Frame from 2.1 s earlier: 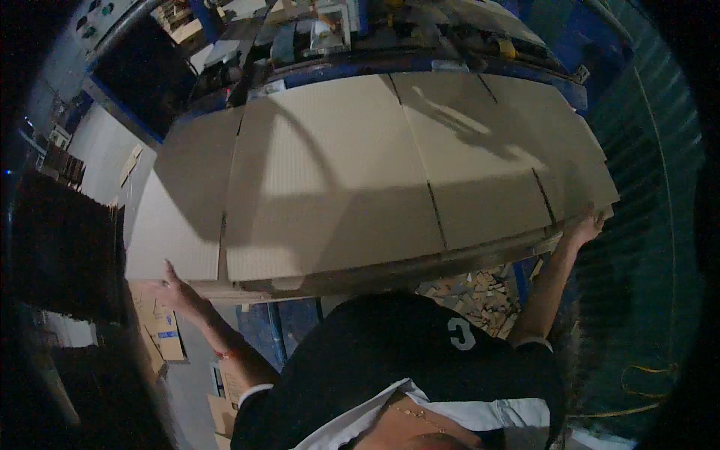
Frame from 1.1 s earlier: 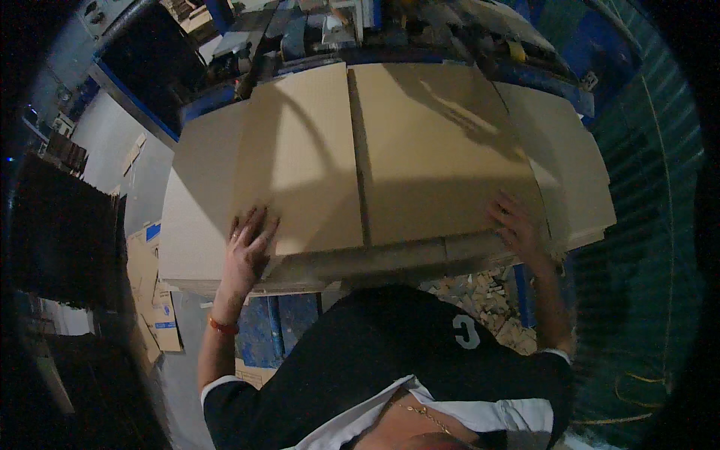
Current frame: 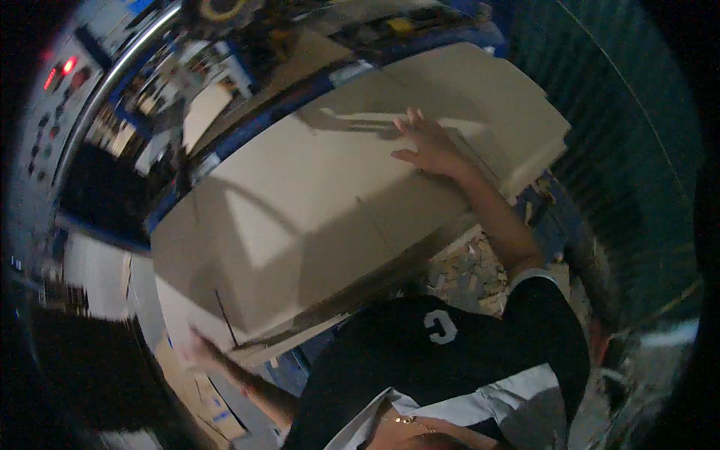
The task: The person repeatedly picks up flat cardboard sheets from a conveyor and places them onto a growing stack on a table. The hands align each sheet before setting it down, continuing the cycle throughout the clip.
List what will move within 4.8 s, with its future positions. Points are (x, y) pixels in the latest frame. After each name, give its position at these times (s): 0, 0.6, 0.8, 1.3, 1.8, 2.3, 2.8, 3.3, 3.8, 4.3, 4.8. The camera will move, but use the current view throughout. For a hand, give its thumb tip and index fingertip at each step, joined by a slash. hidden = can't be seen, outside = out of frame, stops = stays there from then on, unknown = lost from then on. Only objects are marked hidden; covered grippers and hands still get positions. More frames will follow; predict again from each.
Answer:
slotted brown cardboard sheet: (332, 180) (345, 183) (321, 177) (319, 214) (297, 162) (268, 117) (197, 100) hidden hidden hidden hidden
slotted brown cardboard sheet: hidden hidden (363, 259) (363, 259) (363, 259) (363, 259) (324, 198) (317, 192) (334, 207) (310, 170) (270, 107)
left hand: (190, 328)/(177, 329) (138, 338)/(120, 348) (145, 351)/(137, 346) (267, 327)/(264, 305) (249, 279)/(248, 248) (229, 230)/(196, 203) (201, 336)/(192, 359) (179, 344)/(175, 335) (277, 317)/(282, 295) (257, 284)/(250, 255) (229, 225)/(196, 203)
right hand: (395, 155)/(399, 120) (511, 141)/(529, 133) (535, 114)/(541, 108) (463, 235)/(447, 227) (425, 174)/(408, 154) (388, 124)/(382, 90) (512, 134)/(525, 127) (556, 109)/(558, 97) (462, 234)/(450, 227) (420, 191)/(402, 171) (385, 128)/(381, 98)

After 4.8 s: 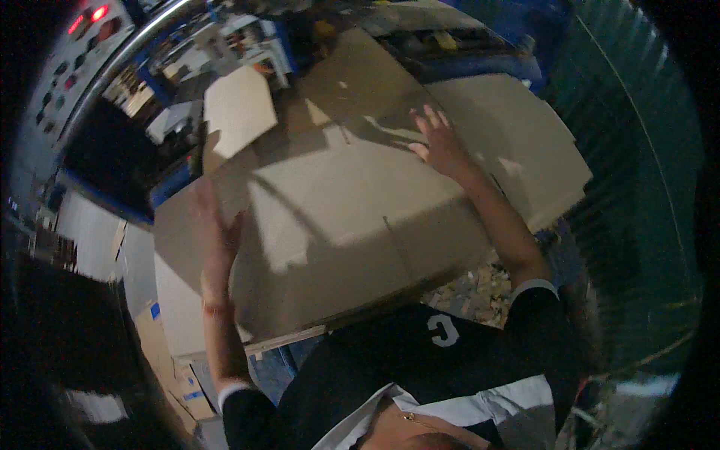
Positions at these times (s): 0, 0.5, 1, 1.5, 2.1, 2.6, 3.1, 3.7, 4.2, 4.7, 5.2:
slotted brown cardboard sheet: (360, 202) (363, 200) (341, 212) (330, 226) (331, 209) (307, 128) (303, 83) hidden hidden hidden hidden
slotted brown cardboard sheet: hidden hidden hidden hidden hidden (358, 215) (358, 215) (362, 205) (339, 233) (328, 204) (312, 127)
left hand: (240, 215)/(210, 186) (196, 324)/(189, 325) (179, 329)/(164, 337) (167, 324)/(162, 318) (267, 315)/(270, 288) (242, 196)/(228, 171) (190, 238)/(164, 232) (169, 330)/(173, 331) (200, 334)/(193, 323) (255, 311)/(259, 284) (241, 192)/(227, 168)
right hand: (417, 146)/(419, 115) (534, 179)/(550, 175) (587, 163)/(578, 154) (585, 150)/(585, 135) (447, 256)/(429, 245) (388, 155)/(382, 130) (447, 149)/(457, 128) (573, 168)/(579, 165) (501, 245)/(497, 233) (450, 244)/(433, 229) (395, 150)/(383, 129)

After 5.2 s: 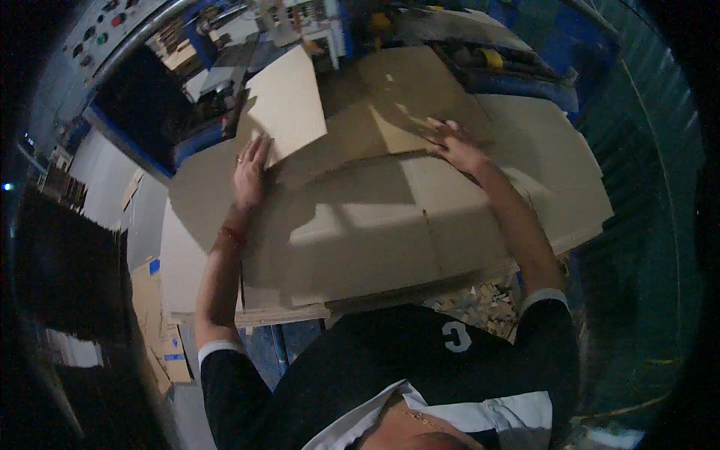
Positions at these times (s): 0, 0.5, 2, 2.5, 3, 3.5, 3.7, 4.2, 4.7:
slotted brown cardboard sheet: (354, 112) (376, 52) hidden hidden hidden hidden hidden hidden hidden
slotted brown cardboard sheet: (382, 214) (392, 203) (362, 180) (349, 110) (276, 56) hidden hidden hidden hidden
slotted brown cardboard sheet: hidden hidden (377, 275) (377, 275) (354, 198) (337, 191) (347, 193) (368, 205) (347, 131)
left hand: (272, 162)/(263, 134) (187, 271)/(172, 272) (278, 268)/(288, 242) (275, 154)/(263, 123) (211, 286)/(188, 304) (129, 245)/(103, 254) (156, 259)/(156, 252) (286, 293)/(301, 270) (279, 201)/(280, 170)
right hand: (431, 151)/(423, 128) (558, 203)/(584, 208) (468, 243)/(458, 220) (427, 143)/(426, 117) (565, 217)/(574, 214) (581, 199)/(587, 198) (599, 184)/(597, 179) (498, 270)/(483, 257) (469, 176)/(459, 158)

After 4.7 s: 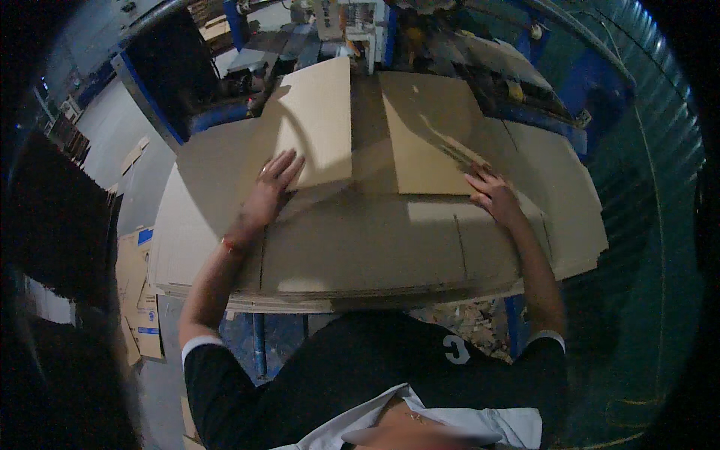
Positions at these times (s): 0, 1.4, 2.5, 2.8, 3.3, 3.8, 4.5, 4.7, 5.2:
slotted brown cardboard sheet: (388, 231) (376, 179) (383, 181) (384, 182) (383, 171) (377, 147) (379, 86) (389, 75) hidden
slotted brown cardboard sheet: hidden (378, 272) (378, 272) (378, 272) (378, 272) (378, 272) (378, 272) (378, 272) (416, 202)
left hand: (294, 188)/(302, 157) (150, 254)/(146, 246) (250, 244)/(261, 219) (258, 167)/(243, 154) (300, 260)/(287, 204) (278, 220)/(267, 175) (266, 137)/(262, 111) (212, 172)/(196, 154) (174, 259)/(162, 254)
right hand: (477, 196)/(470, 178) (616, 205)/(615, 197) (515, 216)/(514, 197) (505, 162)/(508, 161) (491, 243)/(494, 209) (463, 248)/(458, 219) (474, 159)/(477, 145) (523, 196)/(538, 188) (573, 239)/(581, 242)

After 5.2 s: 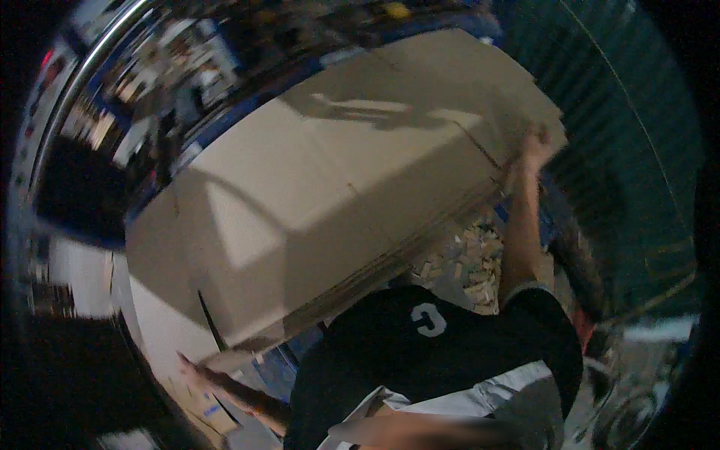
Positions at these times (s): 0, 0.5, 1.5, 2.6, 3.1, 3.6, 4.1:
slotted brown cardboard sheet: (326, 186) (287, 215) (249, 112) hidden hidden hidden hidden
slotted brown cardboard sheet: hidden hidden (321, 197) (282, 190) (309, 204) (303, 173) (286, 157)
left hand: (178, 346)/(168, 347) (199, 343)/(190, 337) (203, 198)/(182, 175) (128, 334)/(109, 353) (214, 341)/(199, 324) (254, 292)/(254, 265) (225, 266)/(218, 239)
right hand: (528, 124)/(539, 122) (518, 174)/(518, 155) (367, 108)/(356, 86) (544, 104)/(560, 110) (498, 203)/(494, 180) (431, 205)/(414, 187) (407, 177)/(391, 164)

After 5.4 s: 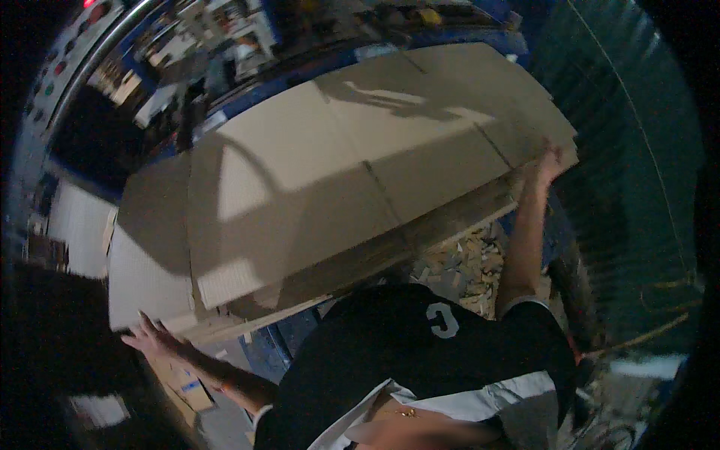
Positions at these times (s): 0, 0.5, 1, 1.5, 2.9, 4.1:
slotted brown cardboard sheet: (338, 166) (328, 188) (315, 153) (282, 68) hidden hidden
slotted brown cardboard sheet: hidden hidden (349, 247) (349, 247) (327, 185) (282, 80)
left hand: (142, 315)/(124, 328) (211, 307)/(197, 293) (245, 264)/(245, 233) (215, 175)/(190, 154) (255, 299)/(257, 270) (237, 155)/(213, 127)
right hand: (548, 140)/(551, 136) (505, 209)/(503, 196) (440, 188)/(424, 177) (401, 109)/(400, 82) (457, 231)/(441, 225) (386, 109)/(377, 89)

